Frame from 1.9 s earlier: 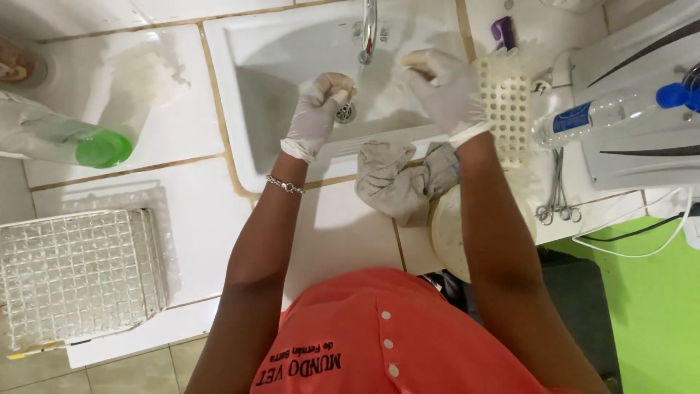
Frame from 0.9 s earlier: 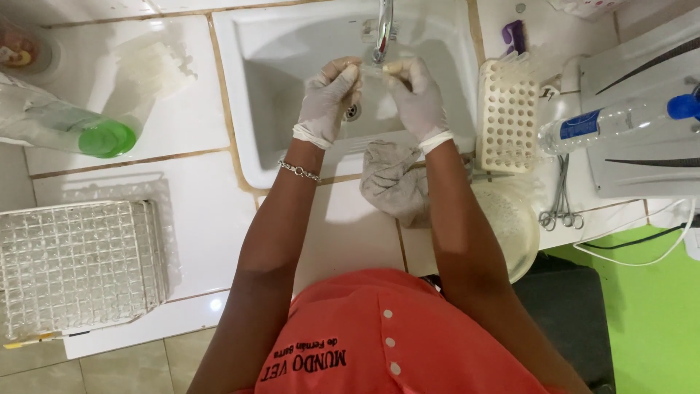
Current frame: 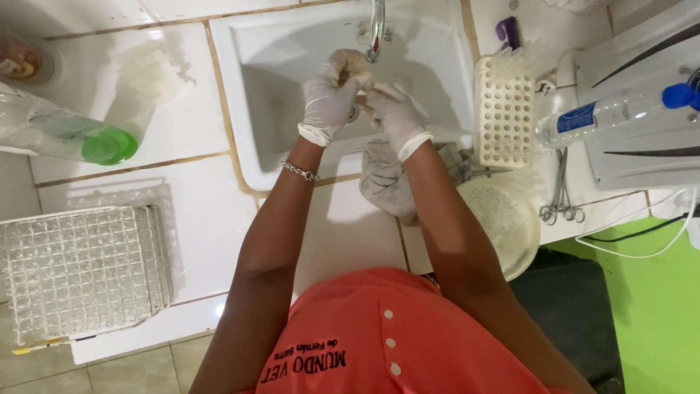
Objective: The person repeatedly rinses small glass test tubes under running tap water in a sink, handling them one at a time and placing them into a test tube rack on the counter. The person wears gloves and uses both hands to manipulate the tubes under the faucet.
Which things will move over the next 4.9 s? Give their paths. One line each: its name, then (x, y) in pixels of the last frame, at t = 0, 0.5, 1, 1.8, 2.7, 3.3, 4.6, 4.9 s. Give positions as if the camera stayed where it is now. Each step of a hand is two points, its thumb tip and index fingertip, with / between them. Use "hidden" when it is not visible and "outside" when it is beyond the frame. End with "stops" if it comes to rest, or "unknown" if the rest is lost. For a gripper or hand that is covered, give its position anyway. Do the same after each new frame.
small clear test tube: (369, 85) (355, 86) (362, 83) (365, 83) (410, 82) (416, 112) hidden hidden
left hand: (363, 77)/(365, 64) (348, 112)/(345, 96) (342, 113)/(334, 91) (327, 120)/(320, 105) (343, 129)/(341, 116) (348, 133)/(347, 121) (318, 120)/(311, 107) (218, 115)/(214, 97)
right hand: (366, 94)/(369, 85) (360, 78)/(361, 72) (378, 71)/(377, 58) (374, 78)/(372, 75) (406, 75)/(405, 68) (416, 122)/(418, 118) (527, 89)/(527, 81) (517, 67)/(508, 81)

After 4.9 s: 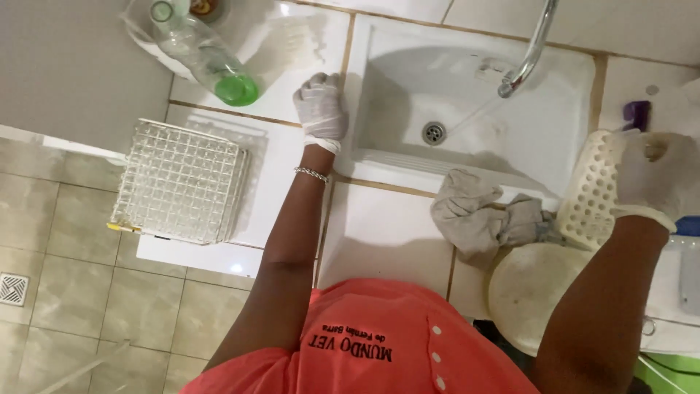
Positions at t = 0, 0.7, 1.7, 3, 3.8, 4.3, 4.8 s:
left hand: (335, 98)/(338, 81) (310, 78)/(290, 64) (475, 122)/(479, 120) (480, 116)/(485, 109) (477, 106)/(485, 96) (463, 125)/(465, 118) (471, 124)/(469, 118)
right hand: (645, 153)/(630, 163) (488, 139)/(482, 135) (485, 108)/(491, 101) (481, 135)/(476, 127) (490, 110)/(495, 109) (487, 106)/(505, 91) (502, 106)/(517, 89)

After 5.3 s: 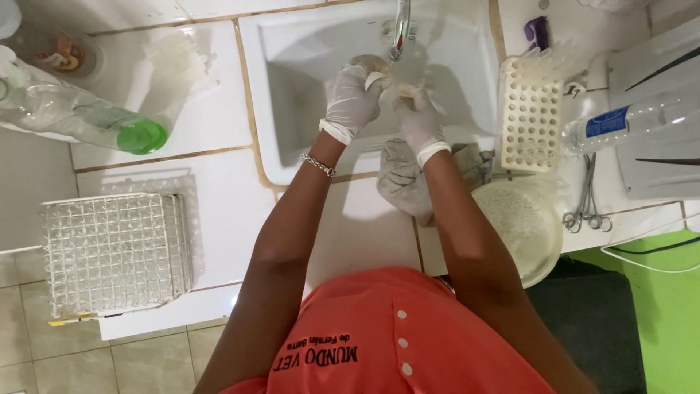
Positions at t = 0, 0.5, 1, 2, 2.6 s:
small clear test tube: (396, 86) (392, 85) (389, 77) (405, 74) (391, 75)
left hand: (384, 80)/(386, 71) (385, 79)/(387, 67) (376, 96)/(378, 88) (370, 105)/(368, 95) (365, 107)/(361, 98)
right hand: (399, 100)/(399, 89) (394, 97)/(398, 85) (401, 72)/(409, 51) (415, 83)/(420, 79) (398, 80)/(400, 79)

